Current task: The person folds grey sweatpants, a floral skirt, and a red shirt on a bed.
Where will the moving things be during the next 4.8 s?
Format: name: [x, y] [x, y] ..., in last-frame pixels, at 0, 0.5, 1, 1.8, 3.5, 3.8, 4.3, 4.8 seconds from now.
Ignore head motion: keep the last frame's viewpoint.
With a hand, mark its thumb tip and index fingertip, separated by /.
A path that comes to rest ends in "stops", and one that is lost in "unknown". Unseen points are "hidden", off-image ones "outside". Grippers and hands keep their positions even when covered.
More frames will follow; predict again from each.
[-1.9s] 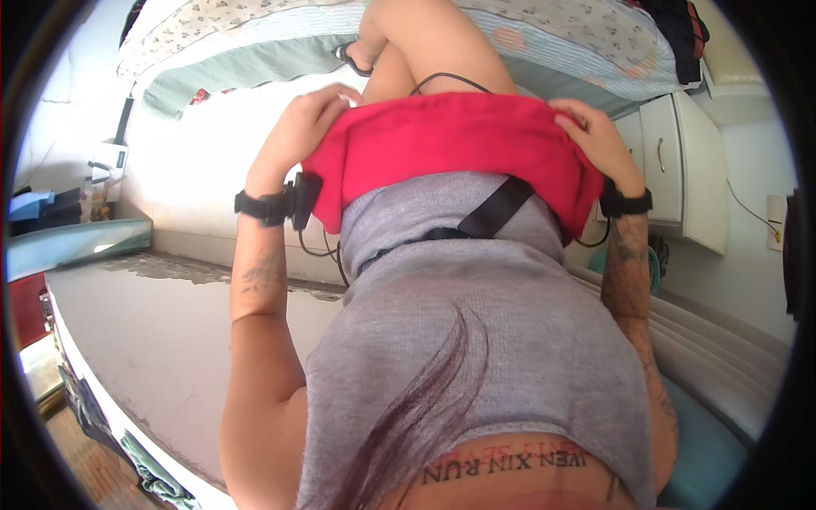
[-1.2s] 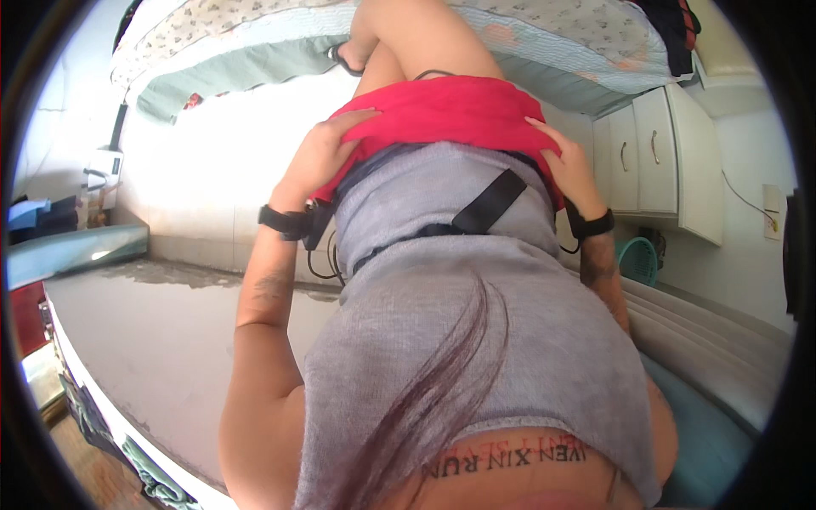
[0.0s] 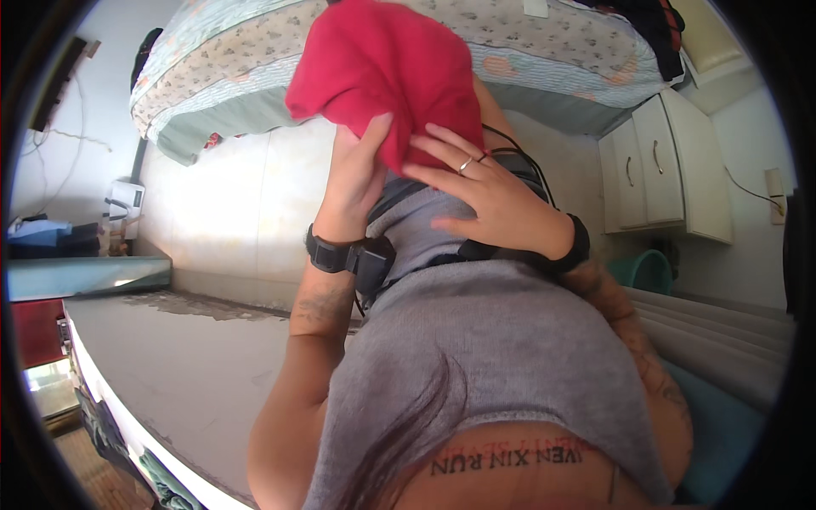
red shirt: [386, 74] [454, 131] [467, 156] [478, 65] outside outside outside hidden
pink floral skirt: hidden hidden hidden hidden outside outside outside [468, 108]
left hand: [375, 114]/[374, 83] [393, 116]/[390, 84] [414, 191]/[430, 161] [455, 84]/[444, 70] [452, 71]/[449, 57] [458, 70]/[456, 57] [458, 72]/[458, 58] [414, 82]/[422, 78]
right hand: [441, 218]/[409, 167] [500, 135]/[486, 99] [466, 159]/[461, 109] [489, 59]/[475, 41] outside outside unknown

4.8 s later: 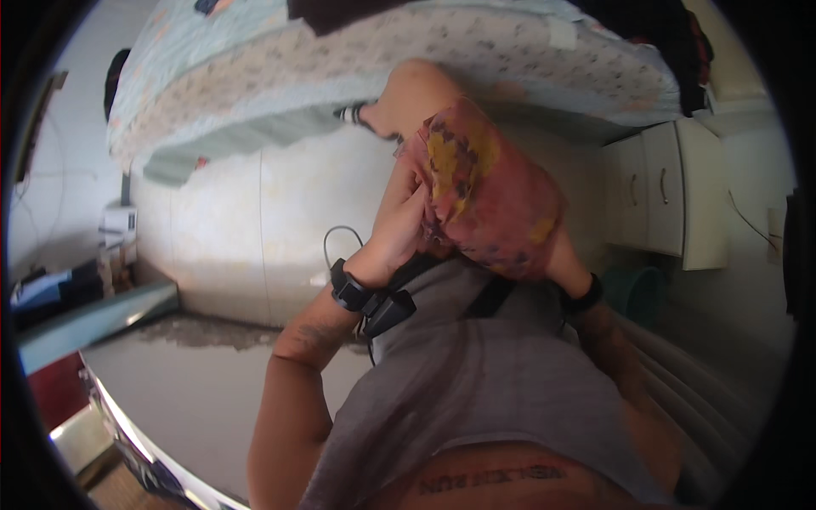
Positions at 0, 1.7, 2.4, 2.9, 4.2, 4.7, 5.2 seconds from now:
pink floral skirt: [487, 191] [490, 213] [478, 211] [446, 223] hidden [491, 248] [454, 228]
left hand: [430, 170]/[435, 148] [354, 212]/[360, 201] [384, 236]/[385, 223] [245, 225]/[263, 204] unknown
right hand: [517, 238]/[522, 192] [613, 207]/[593, 177] [555, 227]/[555, 206] [624, 216]/[627, 201] unknown

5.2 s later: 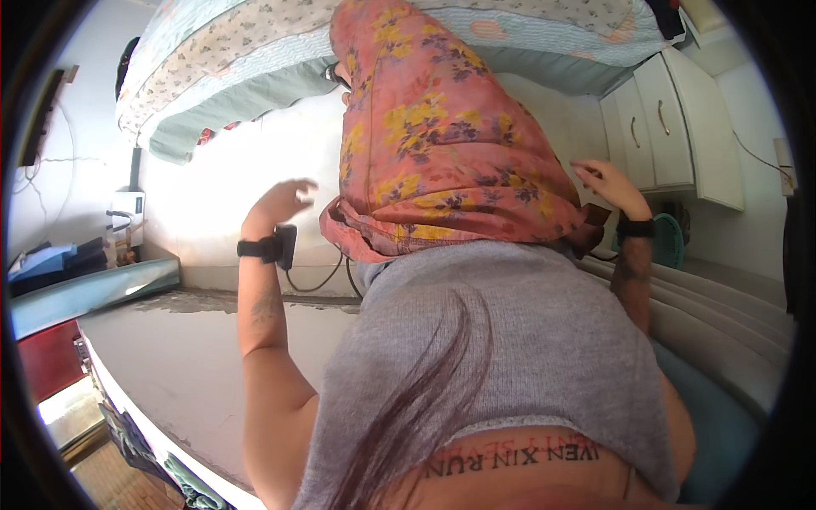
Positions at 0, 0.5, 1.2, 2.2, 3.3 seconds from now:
left hand: [312, 201]/[314, 184] [341, 180]/[332, 167] [338, 267]/[347, 243] [338, 133]/[348, 139] [356, 124]/[358, 116]
right hand: [576, 171]/[573, 168] [548, 164]/[544, 138] [614, 177]/[612, 169] [499, 191]/[477, 162] [525, 101]/[509, 105]

